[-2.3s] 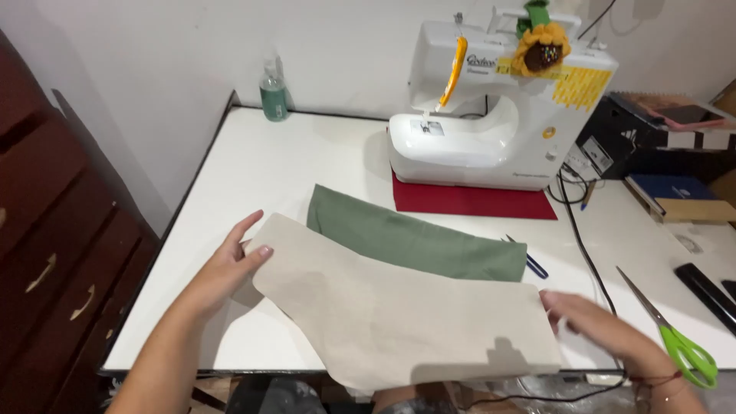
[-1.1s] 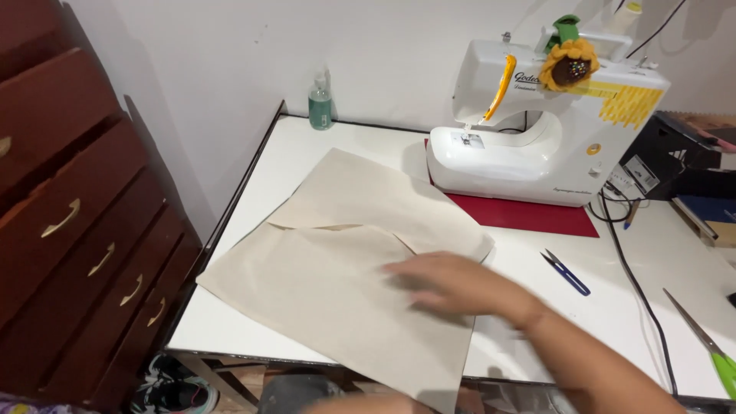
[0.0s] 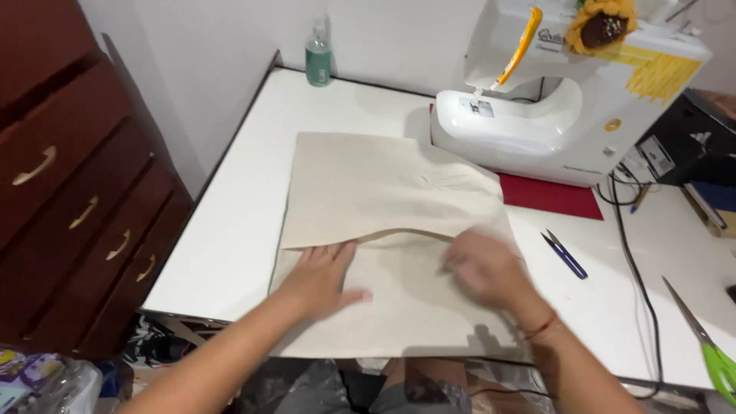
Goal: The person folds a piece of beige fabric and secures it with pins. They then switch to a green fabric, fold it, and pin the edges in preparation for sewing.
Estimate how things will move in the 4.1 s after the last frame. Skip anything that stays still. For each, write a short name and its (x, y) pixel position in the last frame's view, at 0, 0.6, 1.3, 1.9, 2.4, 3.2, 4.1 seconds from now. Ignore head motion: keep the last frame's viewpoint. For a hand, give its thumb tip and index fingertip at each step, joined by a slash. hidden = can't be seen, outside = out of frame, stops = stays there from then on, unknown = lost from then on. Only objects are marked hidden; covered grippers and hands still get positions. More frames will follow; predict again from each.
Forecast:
beige and green fabric cover: (391, 247) (397, 237) (409, 261) (409, 254) (385, 255) (406, 249) (406, 249)
left hand: (369, 295)/(354, 246) (342, 211)/(329, 207) (376, 273)/(365, 251) (332, 241)/(336, 220) (329, 233)/(332, 205) (407, 272)/(421, 235) (418, 282)/(433, 244)
right hand: (461, 259)/(447, 256) (447, 268)/(437, 248) (472, 292)/(459, 265) (373, 278)/(362, 252) (454, 265)/(468, 237) (580, 111)/(579, 102) (606, 34)/(611, 27)

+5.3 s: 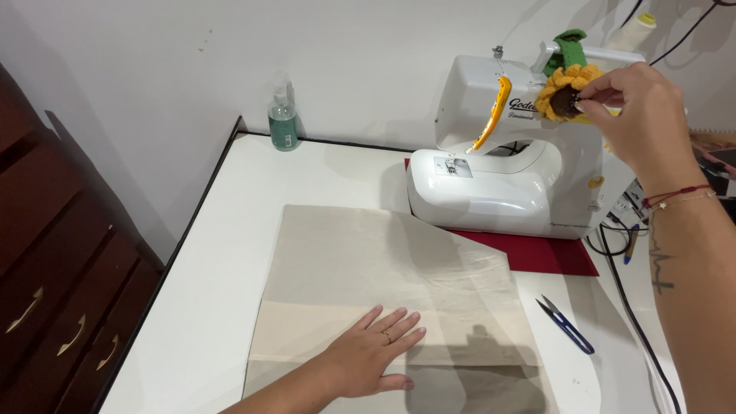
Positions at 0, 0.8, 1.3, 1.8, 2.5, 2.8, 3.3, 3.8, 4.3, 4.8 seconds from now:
beige and green fabric cover: (385, 334) (385, 334) (385, 334) (385, 334) (385, 334) (385, 334) (401, 343) (401, 342) (401, 347) (402, 348)
yellow-headed sewing pin: hidden hidden (419, 289) (414, 317) (419, 323) (416, 320) (413, 322) (408, 321) (410, 326) (403, 325)
left hand: (411, 384)/(422, 331) (410, 385)/(421, 332) (397, 362)/(405, 333) (394, 353)/(394, 323) (386, 345)/(390, 329) (389, 347)/(392, 328) (393, 347)/(394, 332) stops
right hand: (588, 102)/(585, 96) (588, 93)/(590, 91) (427, 280)/(426, 271) (423, 313)/(424, 310) (433, 324)/(429, 319) (427, 321)/(426, 320) (424, 322)/(423, 320) (420, 323)/(418, 318) (420, 326)/(420, 306) (418, 328)/(417, 304)

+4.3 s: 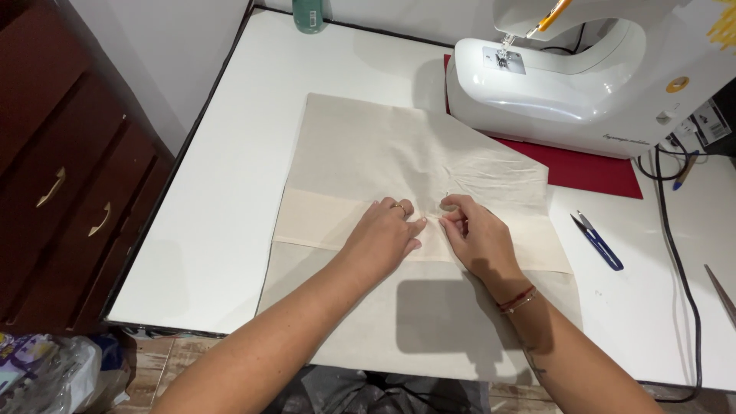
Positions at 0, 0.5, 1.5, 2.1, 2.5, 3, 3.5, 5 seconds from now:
thin silver sewing pin: (446, 195) (446, 195) (446, 195) (452, 205) (443, 254) stops
left hand: (418, 240)/(419, 227) (418, 241)/(419, 226) (378, 248)/(376, 202) (436, 307)/(427, 258) (437, 304)/(427, 258) (436, 305)/(426, 258) (437, 296)/(425, 257) (311, 235)/(309, 208)
right hand: (444, 222)/(446, 203) (442, 223)/(444, 200) (492, 205)/(483, 186) (460, 209)/(457, 213) (464, 256)/(452, 255) (471, 260)/(450, 256) (450, 251)/(448, 251) (597, 163)/(589, 138)

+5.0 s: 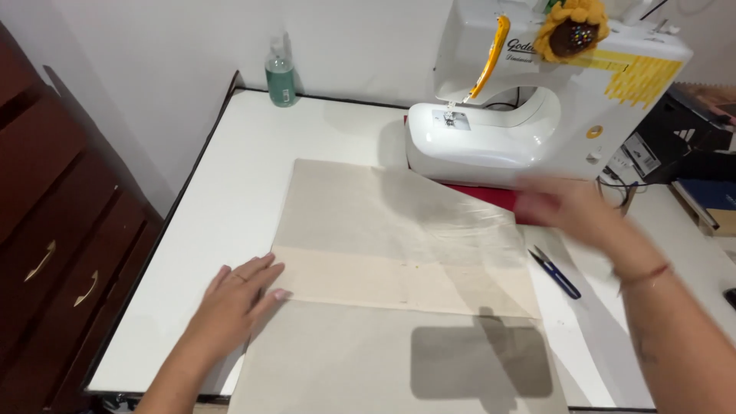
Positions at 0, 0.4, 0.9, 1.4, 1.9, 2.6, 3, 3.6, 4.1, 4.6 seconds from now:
beige and green fabric cover: (403, 287) (403, 287) (403, 287) (403, 287) (403, 287) (394, 277) (390, 268) stops
left hand: (282, 292)/(281, 267) (269, 278)/(280, 251) (271, 277)/(281, 250) (270, 278)/(281, 251) (259, 269)/(260, 245) (285, 267)/(276, 232) (289, 279)/(297, 254) (286, 281)/(293, 254) (290, 281)/(295, 248) (292, 292)/(293, 240)
right hand: (528, 206)/(520, 185) (577, 36)/(577, 23) (585, 31)/(585, 27) (581, 27)/(588, 31) (442, 153)/(445, 158) (317, 250)/(314, 249) (315, 255)/(312, 254) (310, 259)/(309, 258) (308, 263)/(307, 260) (307, 256)/(305, 256)

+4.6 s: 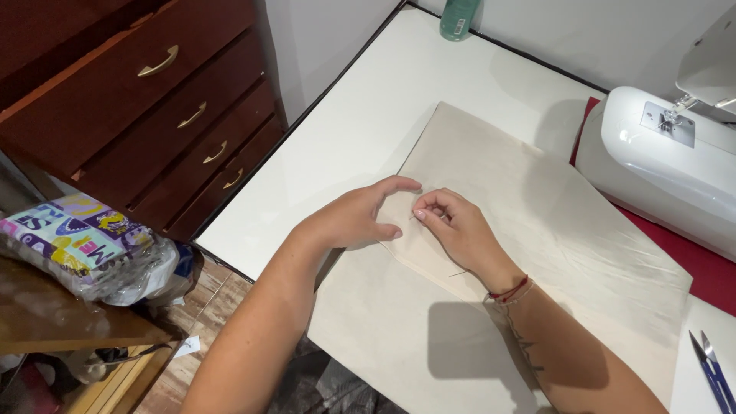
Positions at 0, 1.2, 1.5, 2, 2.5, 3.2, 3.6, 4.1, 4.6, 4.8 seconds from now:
beige and green fabric cover: (500, 270) (499, 278) (493, 280) (494, 283) (494, 283) (492, 290) (492, 281) (492, 276) stops
dark-headed sewing pin: (413, 216) (402, 225) (396, 231) hidden hidden hidden (401, 231) stops
straight metal sewing pin: (458, 274) (458, 274) (457, 272) (455, 270) (568, 287) outside (668, 394) (665, 380) (656, 374) (653, 375)
left hand: (393, 244)/(415, 190) (385, 239)/(407, 195) (372, 235)/(386, 213) (414, 241)/(428, 210) (424, 261)/(443, 225) (623, 370)/(648, 380) (636, 372)/(667, 375) (639, 368)/(660, 376) (641, 364)/(667, 378) (643, 363)/(665, 378)
right hand: (417, 212)/(414, 210) (418, 233)/(408, 220) (416, 247)/(404, 224) (463, 269)/(464, 256) (571, 285)/(571, 281) outside/(715, 412) (654, 410)/(671, 398) (662, 401)/(671, 393) (648, 394)/(658, 387) (645, 383)/(655, 385)

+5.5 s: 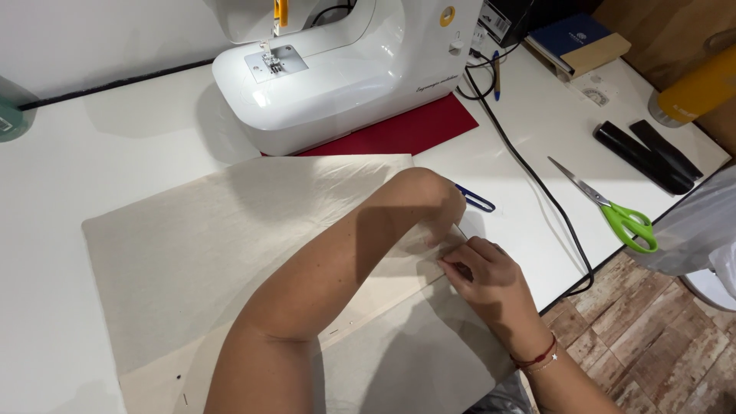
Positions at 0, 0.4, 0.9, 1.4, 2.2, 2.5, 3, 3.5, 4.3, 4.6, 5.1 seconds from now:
beige and green fabric cover: (304, 299) (304, 296) (305, 297) (305, 295) (320, 306) (320, 306) (325, 323) (334, 285) (328, 321) (352, 364) (338, 354)
left hand: (424, 244)/(443, 230) (423, 243)/(440, 226) (422, 244)/(440, 227) (431, 242)/(452, 228) (236, 284)/(259, 263) outside/(111, 386) outside outside outside outside outside
right hand: (442, 261)/(448, 263) (443, 262)/(449, 264) (442, 262)/(447, 262) (445, 254)/(451, 254) (492, 272)/(464, 245) (499, 290)/(453, 256) (507, 186)/(498, 167) (481, 136)/(487, 109) (515, 324)/(476, 286) (518, 285)/(486, 267) (483, 408)/(446, 393)

